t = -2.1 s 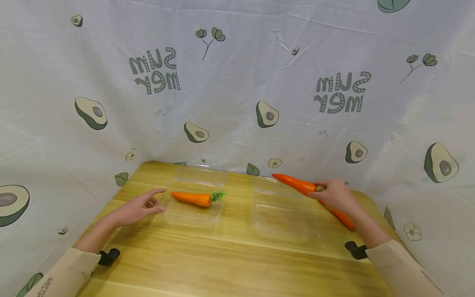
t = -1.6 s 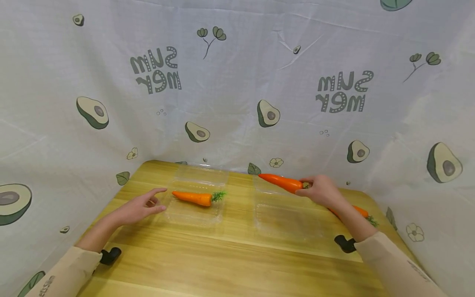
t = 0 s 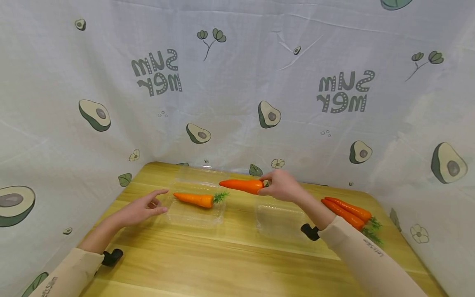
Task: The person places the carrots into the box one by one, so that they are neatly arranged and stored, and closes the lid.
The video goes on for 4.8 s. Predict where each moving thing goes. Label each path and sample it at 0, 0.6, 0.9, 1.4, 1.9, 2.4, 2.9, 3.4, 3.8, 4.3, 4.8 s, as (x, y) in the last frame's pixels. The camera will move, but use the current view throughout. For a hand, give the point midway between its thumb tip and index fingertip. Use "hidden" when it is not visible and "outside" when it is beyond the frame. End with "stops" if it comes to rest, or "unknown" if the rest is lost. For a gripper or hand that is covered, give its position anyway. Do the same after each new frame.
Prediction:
orange toy carrot: (244, 186) (226, 191) (217, 194) (205, 200) (196, 202) (192, 206) (193, 210) stops
right hand: (266, 189) (249, 193) (240, 196) (227, 202) (218, 203) (215, 210) (217, 215) (216, 213) (217, 207) (223, 202) (238, 199)

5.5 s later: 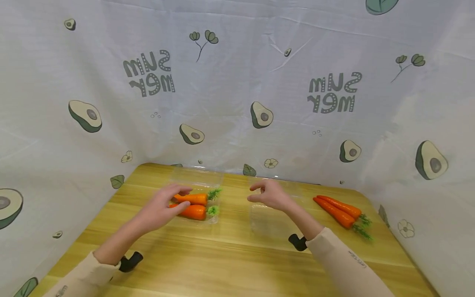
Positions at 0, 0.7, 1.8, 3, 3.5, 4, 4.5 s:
left hand: (200, 199) (231, 211) (256, 219) (263, 214) stops
right hand: (257, 196) (279, 196) (301, 197) (312, 201) (318, 201) (327, 200) (341, 204)

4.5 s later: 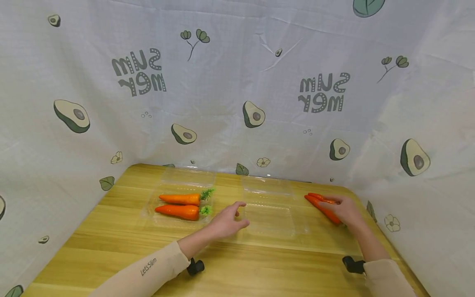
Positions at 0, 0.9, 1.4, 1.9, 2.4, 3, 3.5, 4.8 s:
orange toy carrot: (327, 212) (327, 212) (327, 212) (327, 212) (324, 210) (324, 210) (325, 210) (320, 201)
right hand: (332, 201) (343, 208) (344, 211) (346, 211) (348, 213) (348, 217) (348, 218) (342, 207)

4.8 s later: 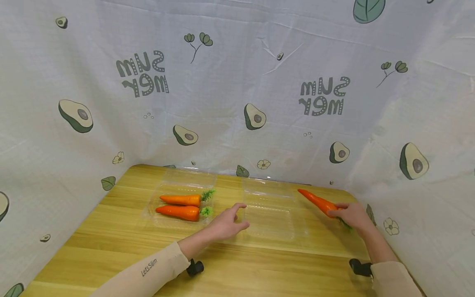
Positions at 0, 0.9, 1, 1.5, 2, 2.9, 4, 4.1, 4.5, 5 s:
orange toy carrot: (320, 203) (309, 197) (307, 197) (300, 198) (291, 199) (275, 204) (268, 209) stops
right hand: (342, 209) (331, 204) (330, 203) (322, 204) (313, 205) (296, 207) (289, 212) (290, 212) (290, 213) (288, 208)

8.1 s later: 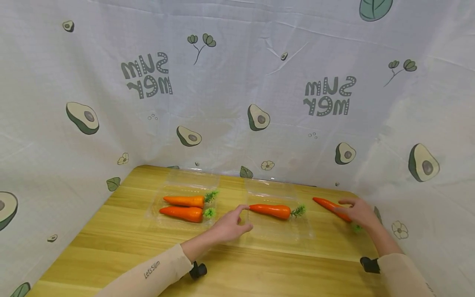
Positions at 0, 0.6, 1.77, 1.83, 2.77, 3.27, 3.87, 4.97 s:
right hand: (348, 206) (352, 208) (360, 211) (360, 212) unknown

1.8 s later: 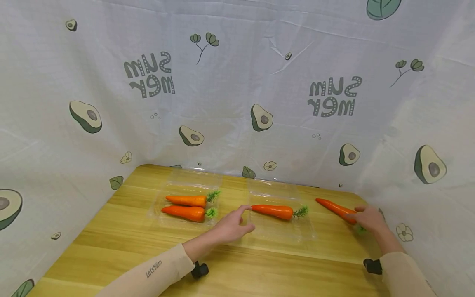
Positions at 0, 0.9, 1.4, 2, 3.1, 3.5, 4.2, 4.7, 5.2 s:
orange toy carrot: (338, 210) (339, 213) (340, 214) (340, 216) (335, 214) (332, 212) (326, 210) (320, 208) (311, 210)

